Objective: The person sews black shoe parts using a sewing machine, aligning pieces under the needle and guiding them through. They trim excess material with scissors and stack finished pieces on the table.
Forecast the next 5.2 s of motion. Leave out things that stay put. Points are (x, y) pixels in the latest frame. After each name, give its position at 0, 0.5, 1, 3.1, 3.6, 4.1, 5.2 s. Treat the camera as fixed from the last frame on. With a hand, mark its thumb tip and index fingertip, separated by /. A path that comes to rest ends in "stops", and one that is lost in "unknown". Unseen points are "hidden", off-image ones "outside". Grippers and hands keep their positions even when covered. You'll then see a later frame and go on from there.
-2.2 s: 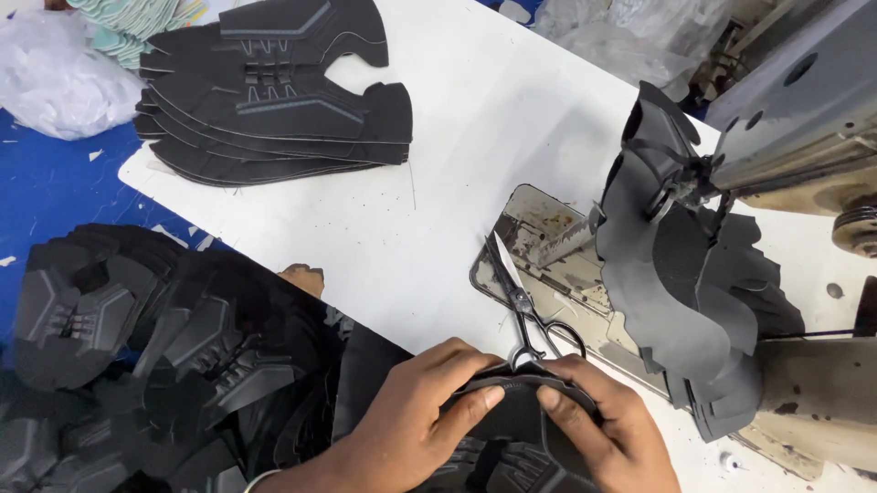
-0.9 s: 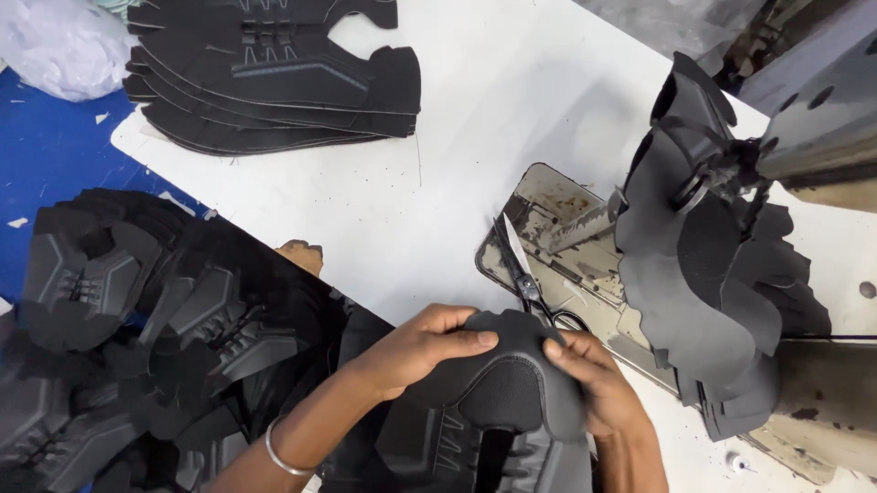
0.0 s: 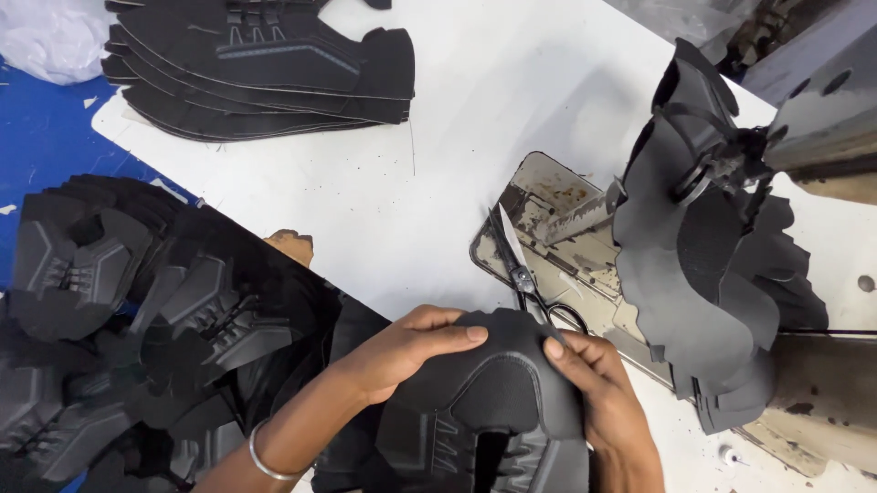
black shoe upper: (493, 425) (497, 441) (501, 448) hidden hidden hidden hidden
left hand: (478, 332)/(490, 339) (490, 357)/(505, 372) (489, 388)/(471, 417) (423, 242)/(418, 219) (437, 260)/(434, 245) (443, 252)/(437, 239) (587, 274)/(605, 258)
right hand: (552, 345)/(530, 349) (569, 373)/(546, 376) (576, 382)/(553, 364) (864, 249)/outside unknown

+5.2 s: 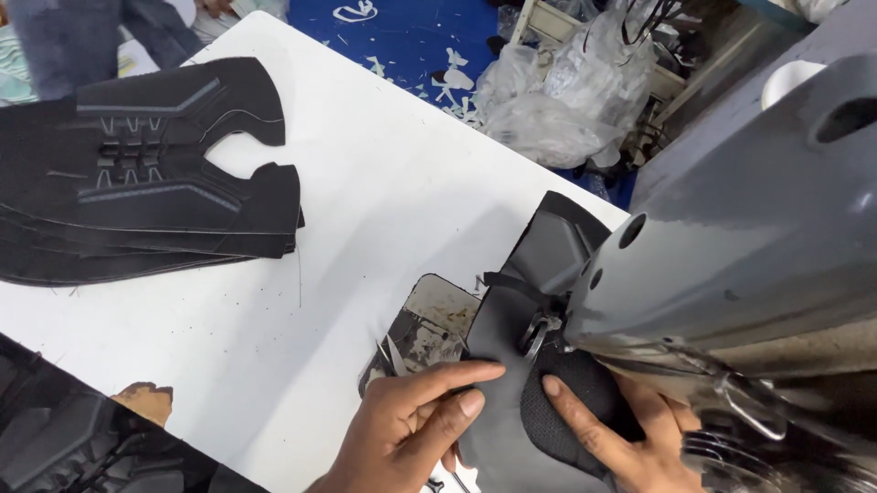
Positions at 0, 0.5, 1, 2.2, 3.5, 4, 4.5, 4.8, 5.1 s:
black shoe upper: (555, 377) (535, 383) (536, 384) (546, 392) (533, 407) (529, 390) (533, 401) (542, 392) (535, 395)
left hand: (475, 400)/(497, 376) (484, 406)/(498, 374) (492, 399)/(504, 367) (486, 443)/(494, 420) (507, 392)/(498, 385) (500, 411)/(500, 387) (489, 423)/(500, 408) (484, 436)/(496, 413) (485, 438)/(492, 415)
right hand: (576, 434)/(553, 396) (592, 423)/(549, 387) (586, 425)/(561, 385) (601, 436)/(571, 382) (582, 446)/(555, 385) unknown

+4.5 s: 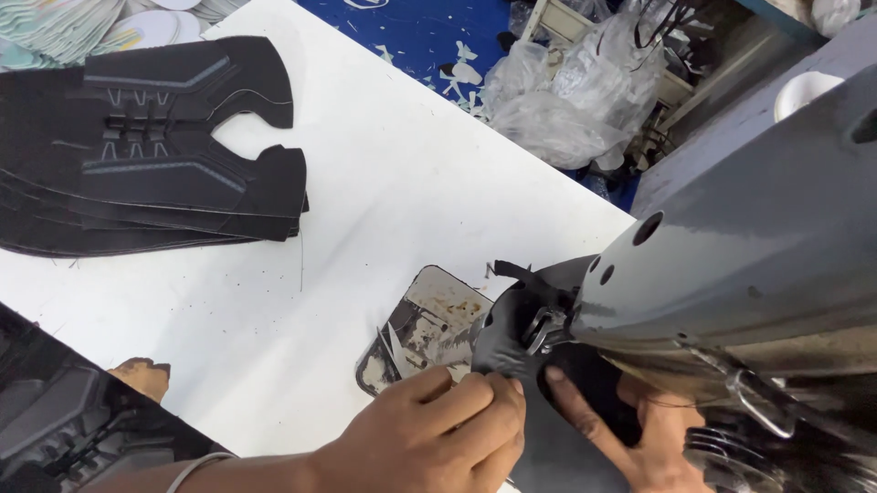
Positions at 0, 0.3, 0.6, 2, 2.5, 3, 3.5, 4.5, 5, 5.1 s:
black shoe upper: (565, 383) (561, 384) (560, 384) (558, 396) (554, 399) (561, 398) (561, 401) (562, 422) (568, 428) (569, 428)
left hand: (496, 415)/(508, 401) (490, 428)/(503, 406) (491, 430)/(499, 408) (500, 413)/(503, 392) (492, 417)/(499, 403) (489, 406)/(505, 386) (486, 401)/(494, 385) (465, 397)/(483, 386) (476, 392)/(465, 365) (479, 396)/(461, 370)

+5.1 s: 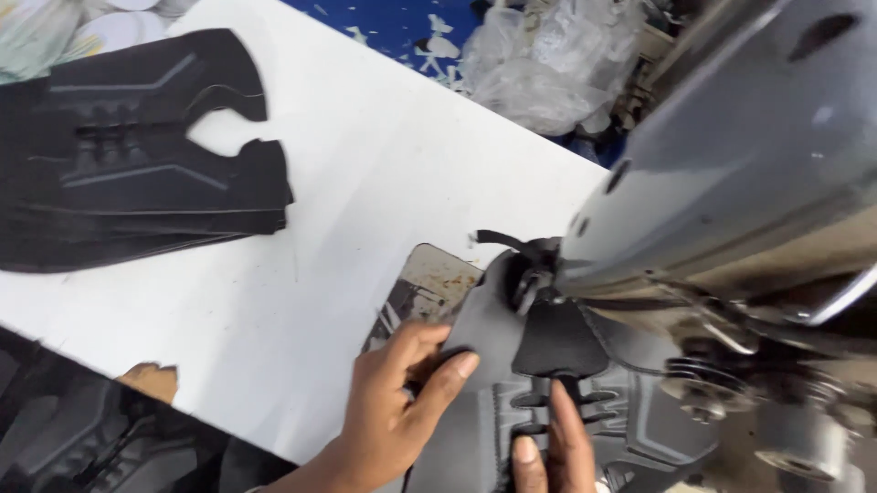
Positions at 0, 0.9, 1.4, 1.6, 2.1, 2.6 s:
black shoe upper: (559, 386) (560, 398) (557, 395) (562, 383) (560, 342) (553, 328)
left hand: (467, 362)/(448, 340) (459, 387)/(472, 349) (463, 371)/(476, 338) (471, 357)/(484, 326) (498, 323)/(497, 291) (499, 327)/(494, 294)
right hand: (525, 437)/(559, 390) (519, 450)/(561, 403) (531, 442)/(566, 398) (534, 433)/(566, 392) (556, 386)/(597, 336) (580, 363)/(595, 311)

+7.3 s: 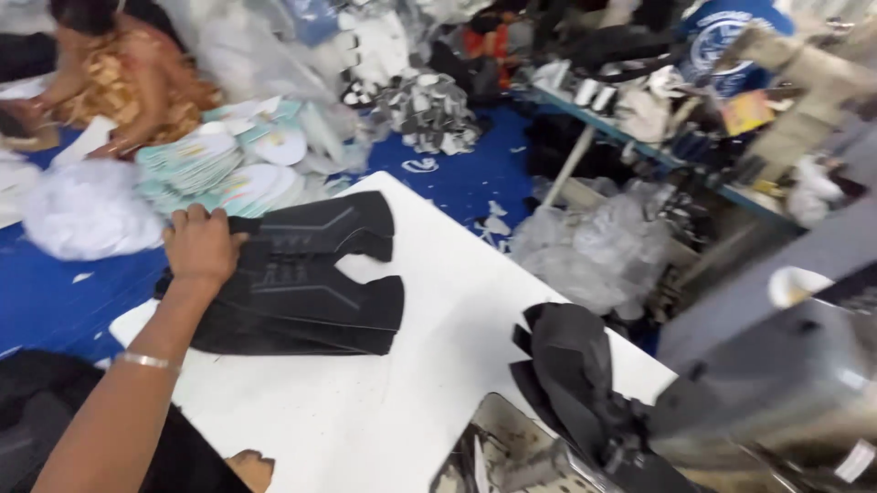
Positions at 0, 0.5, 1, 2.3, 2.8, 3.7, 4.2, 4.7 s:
black shoe upper: (281, 257) (285, 412) outside outside outside outside outside outside
left hand: (254, 243)/(220, 228) (344, 349)/(355, 330) outside outside outside outside outside outside

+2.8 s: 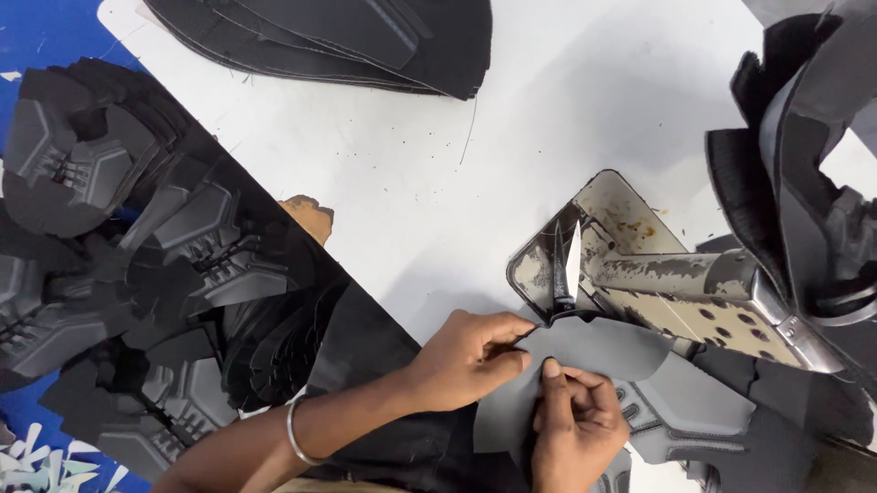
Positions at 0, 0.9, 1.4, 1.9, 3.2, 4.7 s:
black shoe upper: (617, 404) (618, 406) (621, 453) outside outside outside
left hand: (526, 360)/(535, 335) (539, 357)/(526, 351) (536, 387)/(535, 354) (510, 480)/(513, 447) outside/(538, 481) outside
right hand: (553, 367)/(560, 374) (555, 370)/(558, 375) (664, 450)/(693, 428) outside outside outside/(692, 487)

